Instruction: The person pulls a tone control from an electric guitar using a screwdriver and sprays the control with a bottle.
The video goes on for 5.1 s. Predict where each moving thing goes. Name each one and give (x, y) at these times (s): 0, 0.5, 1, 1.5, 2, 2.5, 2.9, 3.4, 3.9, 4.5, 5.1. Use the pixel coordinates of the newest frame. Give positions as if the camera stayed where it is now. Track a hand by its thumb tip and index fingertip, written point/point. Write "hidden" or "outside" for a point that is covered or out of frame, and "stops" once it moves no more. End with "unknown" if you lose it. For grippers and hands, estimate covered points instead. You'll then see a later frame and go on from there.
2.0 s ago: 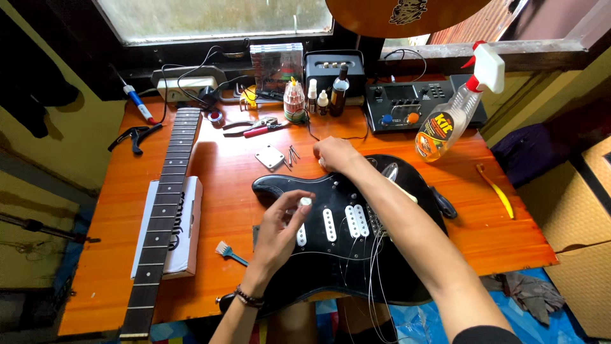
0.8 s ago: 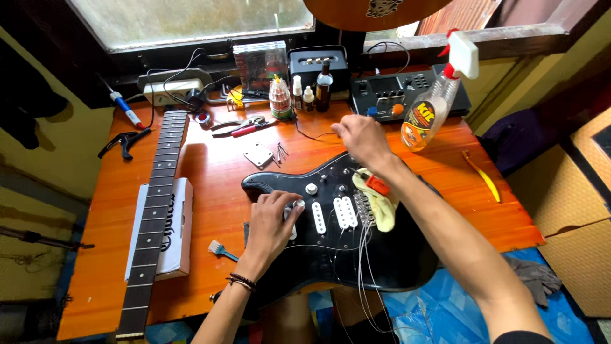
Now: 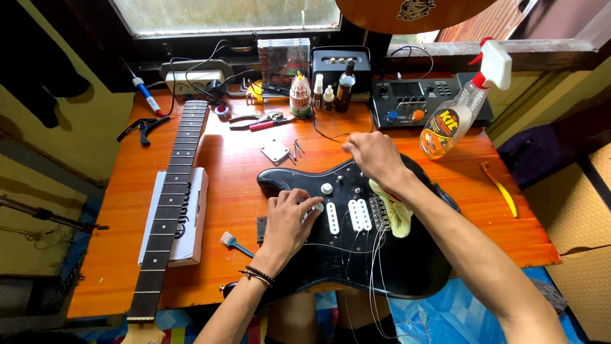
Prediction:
white tone control knob: (318, 206) (317, 207) (313, 204) (311, 198) (312, 208) (313, 219) (314, 227) (318, 228) (315, 229) (310, 232) (290, 235)
small brown spray bottle with white nozzle: (318, 92) (318, 92) (318, 92) (318, 92) (318, 92) (318, 92) (318, 92) (318, 92) (318, 92) (315, 91) (320, 79)
left hand: (316, 211)/(321, 202) (319, 213)/(320, 203) (314, 210)/(319, 199) (315, 201)/(316, 194) (286, 215)/(287, 232) (302, 225)/(304, 236) (320, 228)/(321, 227) (325, 229)/(324, 228) (321, 229)/(321, 227) (315, 230)/(317, 230) (294, 231)/(299, 242)
right hand: (343, 148)/(353, 159) (340, 142)/(354, 156) (342, 135)/(351, 146) (339, 136)/(346, 145) (334, 98)/(346, 106) (323, 86)/(338, 93) (338, 82)/(353, 91) (355, 95)/(369, 103) (334, 106)/(350, 106) (316, 84)/(321, 76) (320, 68)/(331, 64)

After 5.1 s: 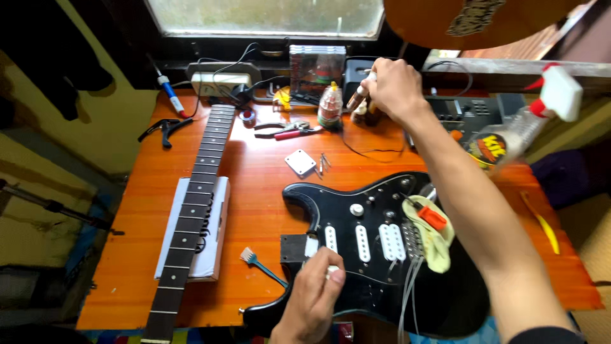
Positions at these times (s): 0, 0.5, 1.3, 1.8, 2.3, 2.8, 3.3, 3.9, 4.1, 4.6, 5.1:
white tone control knob: (332, 271) (349, 220) (283, 215) (344, 226) (341, 231) (354, 264) (373, 265) (375, 250) (369, 245) (360, 234) (378, 247)
small brown spray bottle with white nozzle: (360, 93) (371, 240) (380, 285) (417, 313) (427, 306) (416, 296) (408, 285) (410, 264) (424, 263) (441, 257) (407, 257)
small clear plastic bottle cap: hidden (369, 213) (362, 224) (358, 230) (365, 267) stops
left hand: (339, 268)/(341, 279) (379, 225)/(371, 222) (323, 193)/(303, 212) (360, 231)/(349, 231) (353, 236)/(344, 232) (352, 268)/(361, 261) (385, 278)/(379, 253) (384, 262)/(380, 236) (376, 256)/(373, 230) (365, 245)/(365, 227) (387, 260)/(381, 242)
right hand: (363, 82)/(376, 79) (365, 213)/(347, 184) (388, 277)/(373, 258) (421, 304)/(400, 297) (437, 294)/(411, 279) (423, 287)/(401, 263) (424, 269)/(392, 266) (416, 250)/(403, 276) (434, 241)/(415, 270) (448, 234)/(428, 259) (411, 235)/(402, 267)

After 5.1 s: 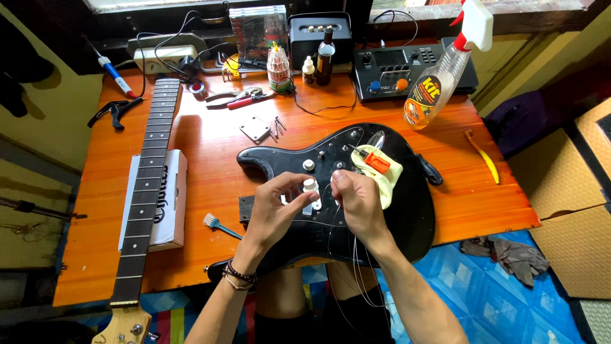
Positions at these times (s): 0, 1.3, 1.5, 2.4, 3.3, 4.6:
white tone control knob: (310, 185) (314, 189) (314, 188) (315, 191) (280, 187) (263, 199)
small brown spray bottle with white nozzle: (338, 191) hidden hidden (326, 191) (341, 121) (303, 124)
left hand: (319, 195)/(314, 181) (318, 196)/(317, 181) (318, 196)/(317, 181) (318, 198)/(318, 183) (283, 190)/(287, 182) (266, 204)/(272, 195)
right hand: (334, 169)/(333, 200) (320, 178)/(325, 207) (319, 179)/(324, 208) (326, 172)/(324, 204) (330, 127)/(335, 113) (317, 89)/(315, 79)

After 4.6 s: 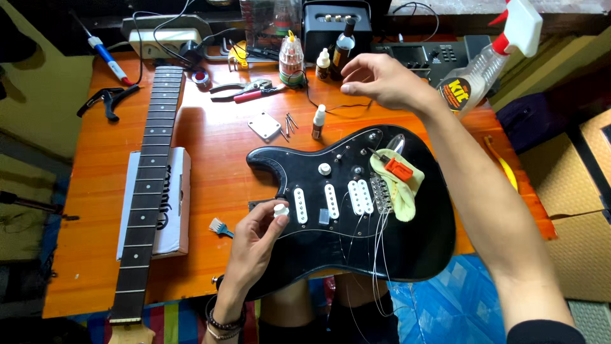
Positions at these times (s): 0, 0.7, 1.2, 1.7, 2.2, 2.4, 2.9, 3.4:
white tone control knob: (281, 210) (277, 211) (285, 213) (287, 213) (292, 214) (294, 216) (310, 207) (282, 131)
left hand: (285, 217)/(290, 205) (283, 217)/(285, 208) (290, 217)/(293, 212) (291, 218)/(296, 213) (296, 219)/(300, 213) (298, 223)/(300, 217) (314, 211)/(317, 205) (306, 119)/(299, 122)
right hand: (344, 89)/(340, 77) (263, 64)/(259, 64) (267, 83)/(262, 84) (268, 81)/(263, 88) (299, 64)/(320, 76) (358, 80)/(368, 84) (380, 119)/(390, 128) (334, 120)/(337, 123)

